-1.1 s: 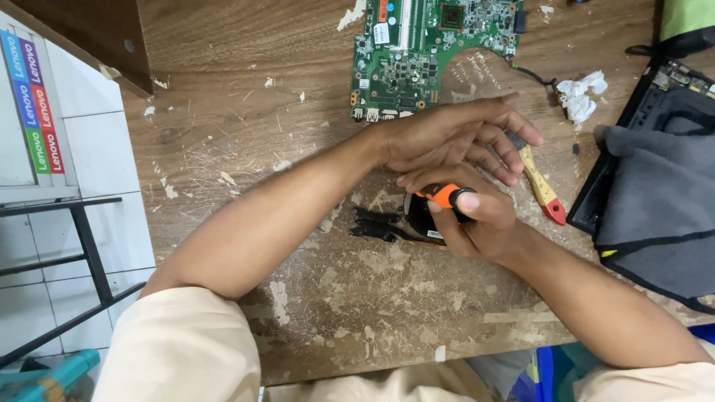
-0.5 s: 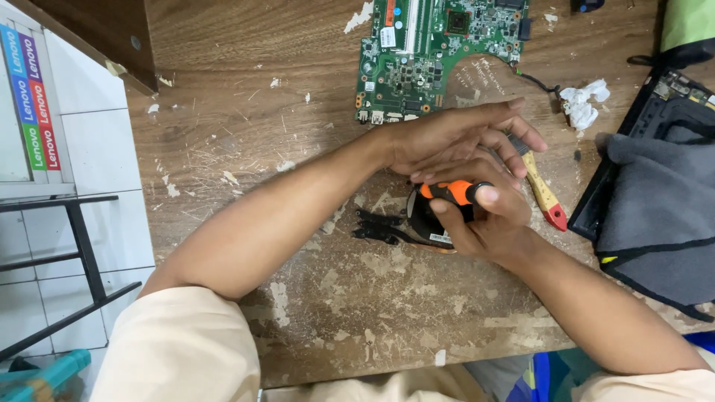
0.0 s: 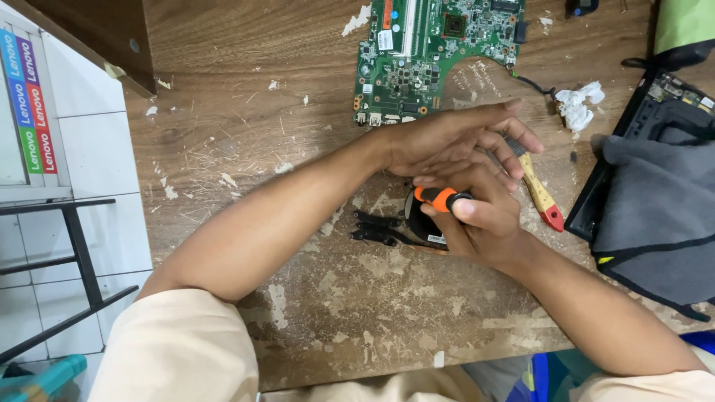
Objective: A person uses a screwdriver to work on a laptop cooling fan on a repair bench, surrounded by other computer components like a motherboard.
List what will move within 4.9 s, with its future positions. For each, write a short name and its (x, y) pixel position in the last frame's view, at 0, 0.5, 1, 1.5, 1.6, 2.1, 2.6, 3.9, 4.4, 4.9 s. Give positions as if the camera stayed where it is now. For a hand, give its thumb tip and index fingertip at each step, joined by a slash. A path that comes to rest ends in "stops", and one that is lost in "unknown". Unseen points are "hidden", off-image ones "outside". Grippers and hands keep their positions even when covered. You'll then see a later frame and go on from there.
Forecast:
orange and black screwdriver: (441, 199) (436, 204) (449, 185) (449, 190) (450, 189) (445, 190) (446, 183) (432, 195) (434, 190) (443, 195)
right hand: (432, 202)/(461, 205) (435, 210)/(448, 213) (425, 200)/(462, 172) (421, 205)/(467, 178) (417, 207)/(458, 183) (424, 202)/(458, 182) (432, 196)/(469, 177) (419, 205)/(448, 196) (415, 197)/(454, 190) (412, 201)/(459, 182)

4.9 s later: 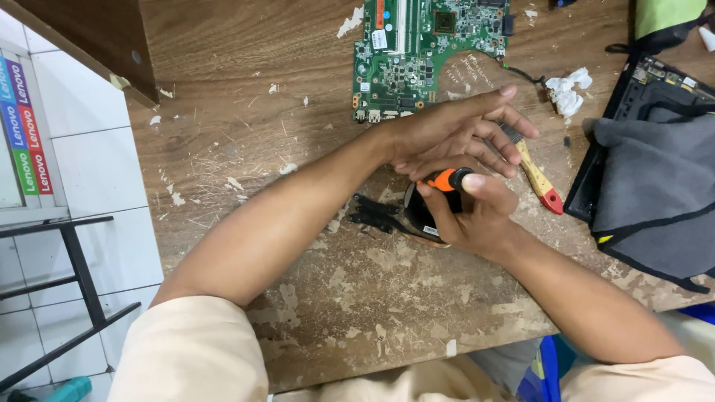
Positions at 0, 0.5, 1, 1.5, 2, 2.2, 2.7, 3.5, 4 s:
orange and black screwdriver: (447, 180) (453, 182) (449, 170) (444, 175) (447, 172) (443, 167) (452, 167) (459, 166) (444, 177)
right hand: (416, 189)/(462, 165) (415, 184)/(439, 166) (423, 184)/(472, 166) (428, 184)/(464, 169) (427, 185)/(462, 159) (426, 183)/(464, 157) (428, 182)/(468, 150) (436, 183)/(487, 151) (423, 187)/(455, 170)

